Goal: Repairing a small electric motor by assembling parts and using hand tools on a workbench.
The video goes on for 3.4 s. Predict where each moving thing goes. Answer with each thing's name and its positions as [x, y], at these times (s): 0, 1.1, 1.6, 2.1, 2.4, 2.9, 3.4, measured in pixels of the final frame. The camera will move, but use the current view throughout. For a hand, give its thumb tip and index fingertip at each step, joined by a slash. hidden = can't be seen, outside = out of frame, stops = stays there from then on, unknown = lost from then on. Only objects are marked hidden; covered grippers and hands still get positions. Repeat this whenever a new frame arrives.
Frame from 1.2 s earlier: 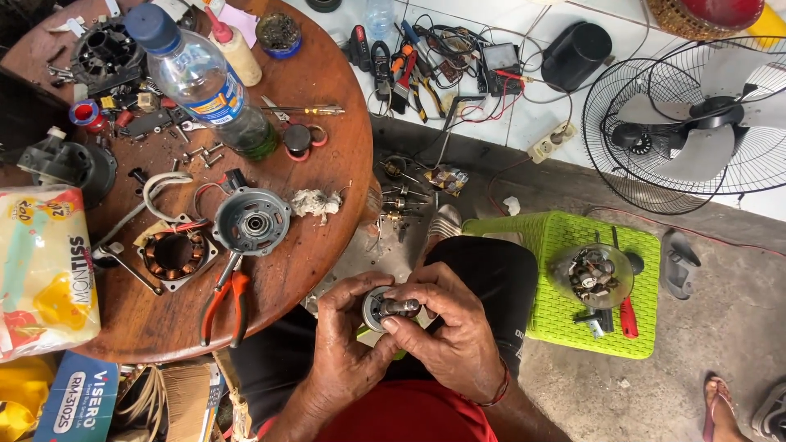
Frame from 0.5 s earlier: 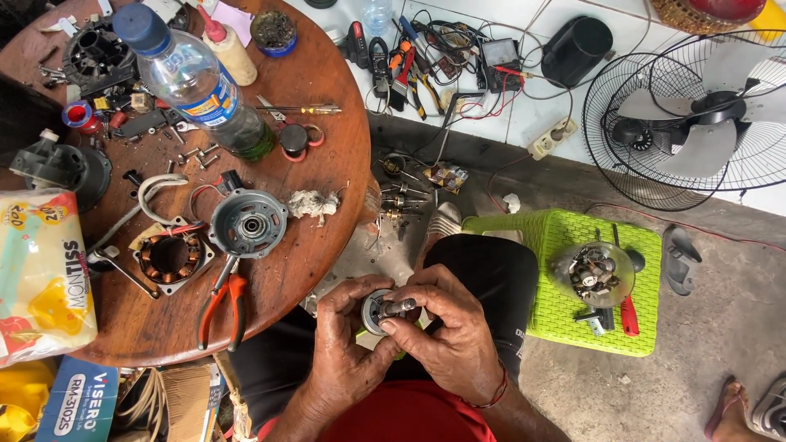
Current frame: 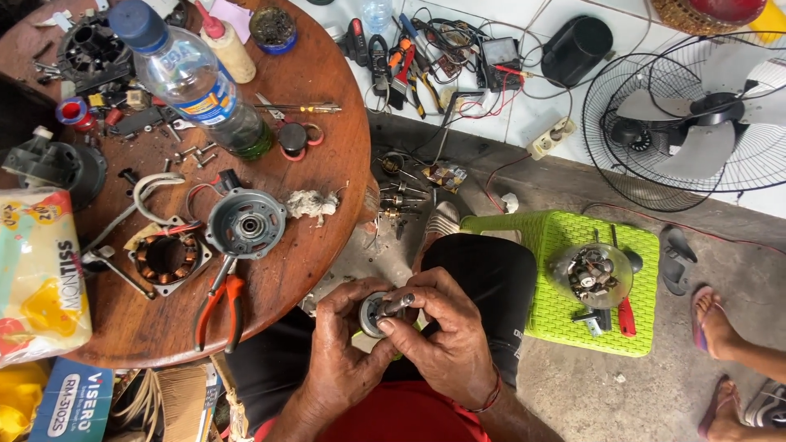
metal motor rotor with shaft: [379, 312] [336, 339] [342, 350] [316, 356] [345, 342] [356, 341] [354, 346]
left hand: [400, 335]/[370, 290] [356, 355]/[332, 323] [360, 364]/[337, 335] [336, 370]/[315, 340] [365, 361]/[342, 321] [379, 365]/[367, 336] [376, 369]/[362, 340]
right hand: [384, 320]/[385, 306] [433, 205]/[430, 197] [435, 253]/[429, 245] [405, 262]/[398, 250] [615, 298]/[617, 287] [591, 278]/[584, 275] [591, 282]/[588, 272]

